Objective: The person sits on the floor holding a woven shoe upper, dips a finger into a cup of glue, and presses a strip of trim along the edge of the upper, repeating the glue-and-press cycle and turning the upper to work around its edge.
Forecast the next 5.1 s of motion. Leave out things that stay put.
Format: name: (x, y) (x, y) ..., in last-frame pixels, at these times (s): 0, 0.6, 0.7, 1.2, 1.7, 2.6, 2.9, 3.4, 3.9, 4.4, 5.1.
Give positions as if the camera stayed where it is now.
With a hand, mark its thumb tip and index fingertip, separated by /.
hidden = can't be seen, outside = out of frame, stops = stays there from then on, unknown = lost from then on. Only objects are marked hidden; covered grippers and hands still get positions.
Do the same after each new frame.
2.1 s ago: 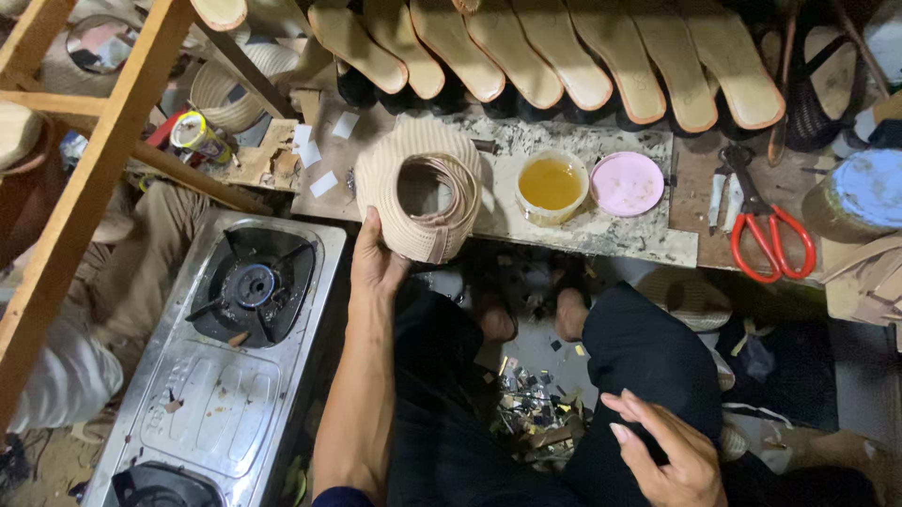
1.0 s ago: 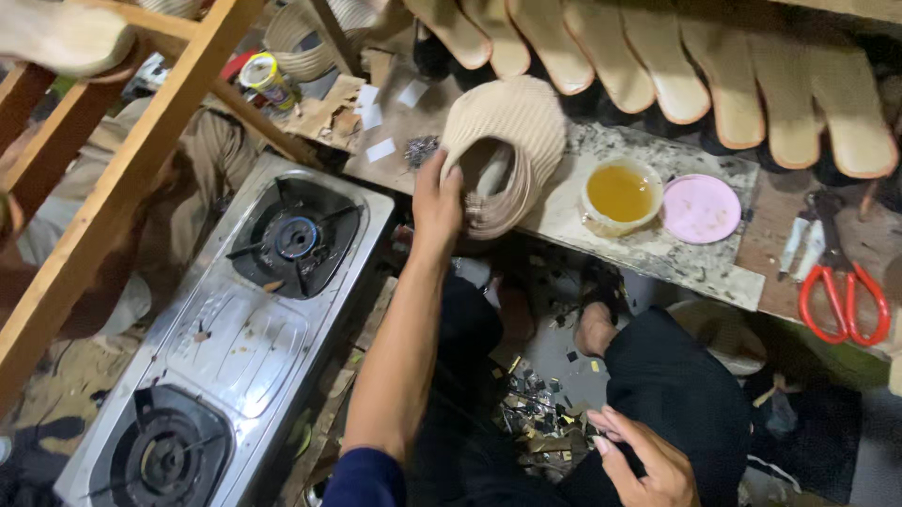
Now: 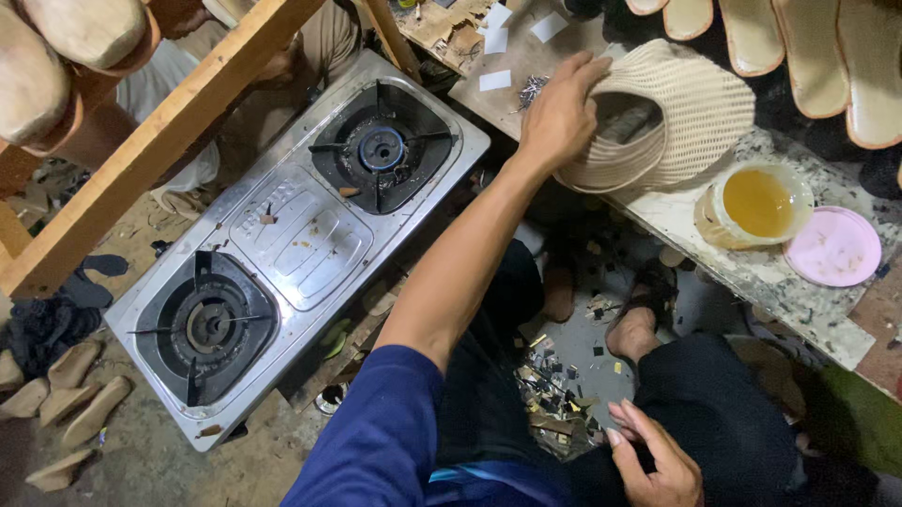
cream woven shoe upper with tan strip: (676, 99) (603, 95) (565, 100) (595, 359) (606, 414) (580, 428) (575, 425) (567, 425) stops
stack of nested woven shoe uppers: (655, 120) (637, 124) (631, 119) stops
left hand: (587, 101)/(604, 57) (542, 117)/(551, 100) (526, 126)/(537, 122) (570, 315)/(597, 304) (507, 298)/(505, 281) (349, 189)/(356, 178) (344, 182)/(339, 174) (349, 185)/(334, 176) (354, 180)/(340, 170) (368, 179)/(356, 173) (359, 171)/(354, 169)
right hand: (613, 439)/(626, 402) (610, 439)/(622, 403) (608, 438)/(621, 403) (633, 421)/(655, 381) (644, 423)/(683, 387) (641, 428)/(668, 397) (638, 428)/(662, 395) (637, 427)/(659, 397) (635, 425)/(659, 394) (634, 429)/(660, 399) (630, 426)/(653, 394)

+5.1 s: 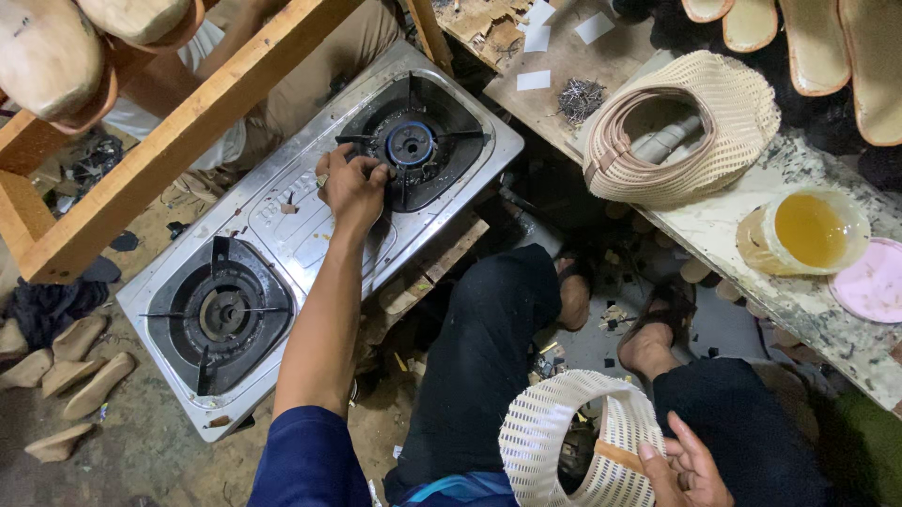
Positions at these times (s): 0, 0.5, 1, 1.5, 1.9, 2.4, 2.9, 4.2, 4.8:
cream woven shoe upper with tan strip: (578, 438) (574, 439) (537, 417) (508, 402) (497, 367) (576, 412) (608, 445) (578, 412) (589, 393)
left hand: (386, 164)/(381, 162) (386, 169)/(378, 157) (609, 422)/(621, 411) (582, 378)/(578, 389) (575, 359)/(585, 371) (665, 372)/(665, 379) (647, 373)/(659, 371) (645, 350)/(655, 335) (613, 322)/(627, 290)
right hand: (647, 446)/(673, 415) (646, 445)/(672, 412) (640, 413)/(669, 374) (782, 277)/(844, 240) (776, 292)/(806, 279) (690, 428)/(689, 388) (698, 427)/(673, 401) (696, 421)/(685, 394) (728, 396)/(714, 369)

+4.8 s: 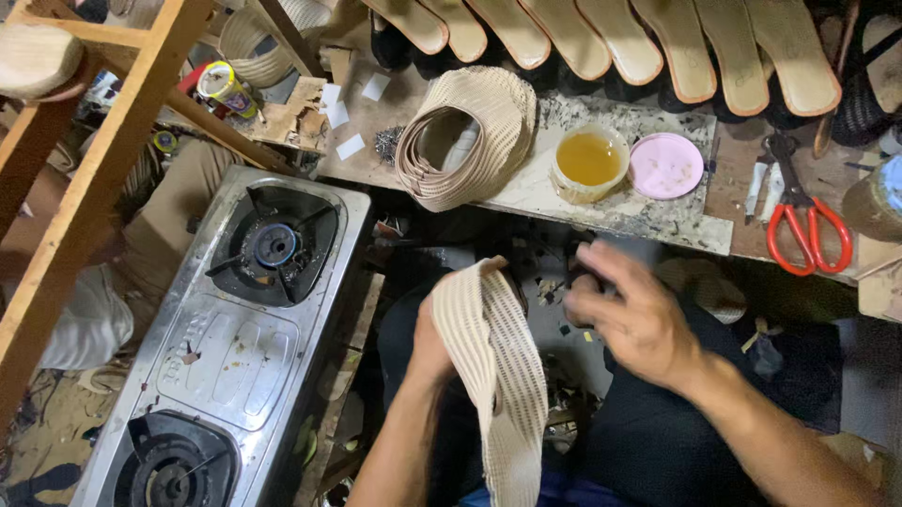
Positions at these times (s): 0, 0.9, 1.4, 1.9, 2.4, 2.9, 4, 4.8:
cream woven shoe upper with tan strip: (500, 373) (488, 382) (503, 388) (505, 389) (436, 411) (472, 391) (467, 379) (459, 380)
left hand: (487, 305)/(486, 274) (492, 299)/(504, 284) (495, 303)/(508, 296) (487, 306)/(508, 303) (459, 322)/(470, 324) (488, 310)/(501, 309) (472, 292)/(487, 288) (485, 332)/(501, 334)
right hand: (596, 314)/(571, 300) (546, 353)/(529, 324) (571, 340)/(537, 325) (528, 348)/(528, 288) (571, 212)/(585, 170) (546, 352)/(534, 318) (550, 355)/(532, 329) (578, 210)/(597, 212)

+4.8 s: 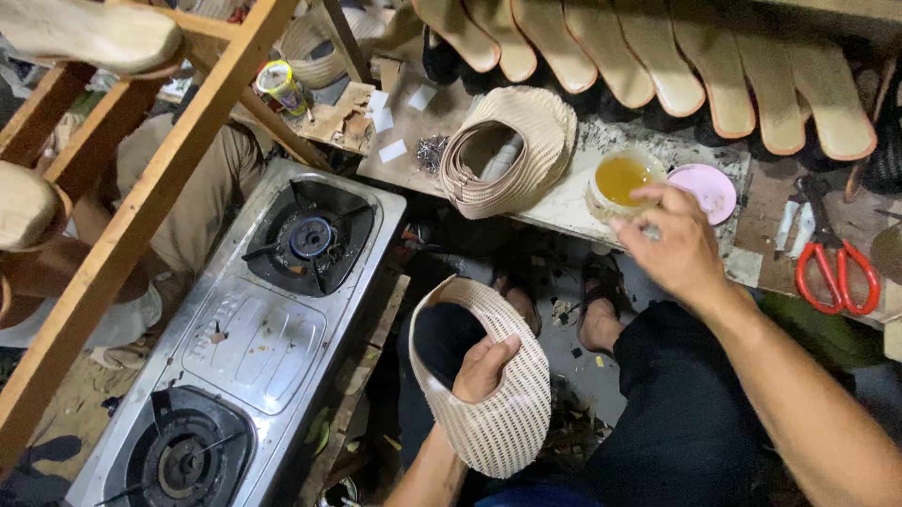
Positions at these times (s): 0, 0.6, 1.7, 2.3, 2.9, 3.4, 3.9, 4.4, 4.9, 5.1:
cream woven shoe upper with tan strip: (482, 383) (510, 381) (484, 373) (506, 371) (488, 367) (484, 380) (490, 383) (490, 379) (513, 393) (505, 404)
left hand: (512, 338)/(527, 342) (536, 340)/(556, 340) (517, 341)/(532, 342) (542, 343)/(561, 346) (519, 334)/(542, 332) (511, 340)/(532, 341) (518, 346)/(543, 353) (516, 347)/(542, 345) (545, 365)/(570, 364) (545, 353)/(566, 371)
right hand: (613, 228)/(632, 233) (590, 366)/(562, 340) (610, 222)/(630, 187) (601, 357)/(580, 330) (587, 365)/(569, 332) (584, 349)/(569, 323) (596, 227)/(611, 196) (609, 305)/(603, 291) (608, 356)/(578, 336) (602, 352)/(593, 317)

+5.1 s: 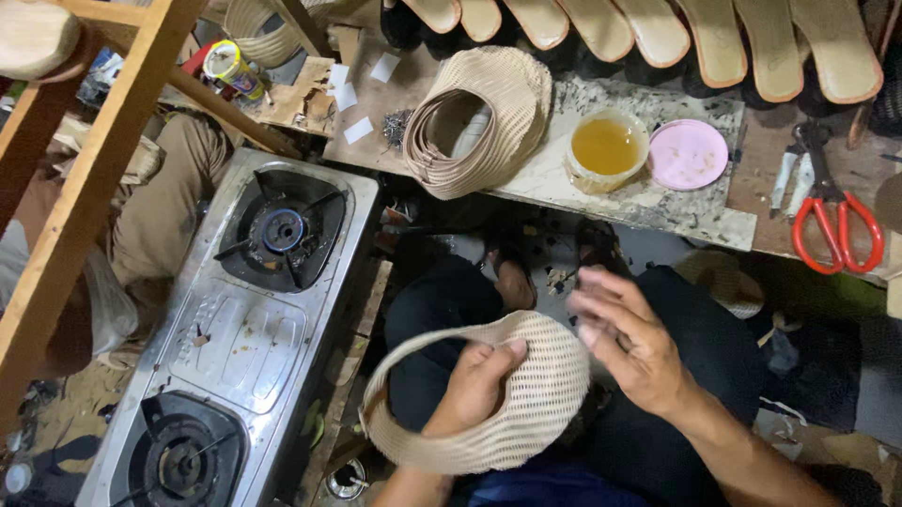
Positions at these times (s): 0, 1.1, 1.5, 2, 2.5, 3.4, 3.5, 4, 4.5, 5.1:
cream woven shoe upper with tan strip: (486, 394) (493, 416) (483, 411) (484, 409) (491, 377) (498, 388) (493, 385) (504, 376) (491, 373) (511, 386)
left hand: (525, 339)/(548, 356) (529, 365)/(550, 350) (519, 357)/(540, 343) (505, 345)/(515, 334) (486, 325)/(494, 310) (505, 338)/(511, 313) (495, 336)/(502, 310) (516, 329)/(521, 320) (495, 331)/(493, 306) (529, 344)/(536, 324)
right hand: (583, 335)/(571, 300) (589, 340)/(555, 312) (588, 337)/(557, 318) (592, 322)/(562, 303) (585, 192)/(603, 149) (572, 301)/(536, 273) (566, 314)/(536, 285) (551, 311)/(547, 261) (591, 208)/(606, 190) (580, 336)/(553, 321)

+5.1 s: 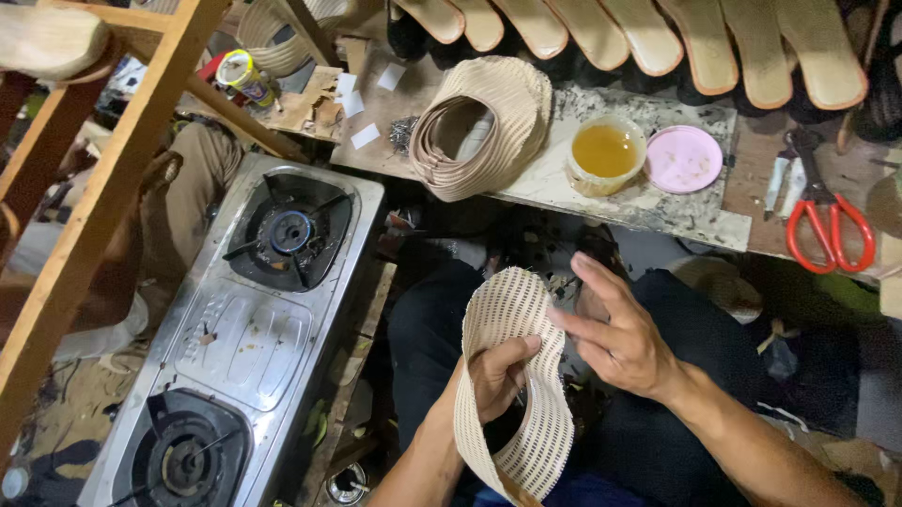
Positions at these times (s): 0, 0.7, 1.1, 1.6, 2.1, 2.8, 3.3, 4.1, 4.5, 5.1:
cream woven shoe upper with tan strip: (513, 380) (499, 358) (492, 362) (494, 359) (515, 365) (508, 339) (478, 329) (479, 329) (481, 323) (433, 364)
left hand: (531, 339)/(538, 320) (507, 314)/(512, 299) (517, 326)/(533, 329) (512, 325)/(524, 351) (537, 335)/(552, 341) (523, 312)/(529, 304) (512, 335)/(520, 330) (525, 326)/(546, 323) (510, 313)/(527, 309) (501, 330)/(513, 334)
right hand: (580, 332)/(554, 316) (572, 344)/(554, 330) (567, 243)/(571, 207) (592, 256)/(599, 251) (589, 344)/(562, 323) (554, 349)/(553, 299) (594, 203)/(607, 170) (573, 342)/(544, 314) (574, 353)/(543, 348) (564, 257)/(565, 224)

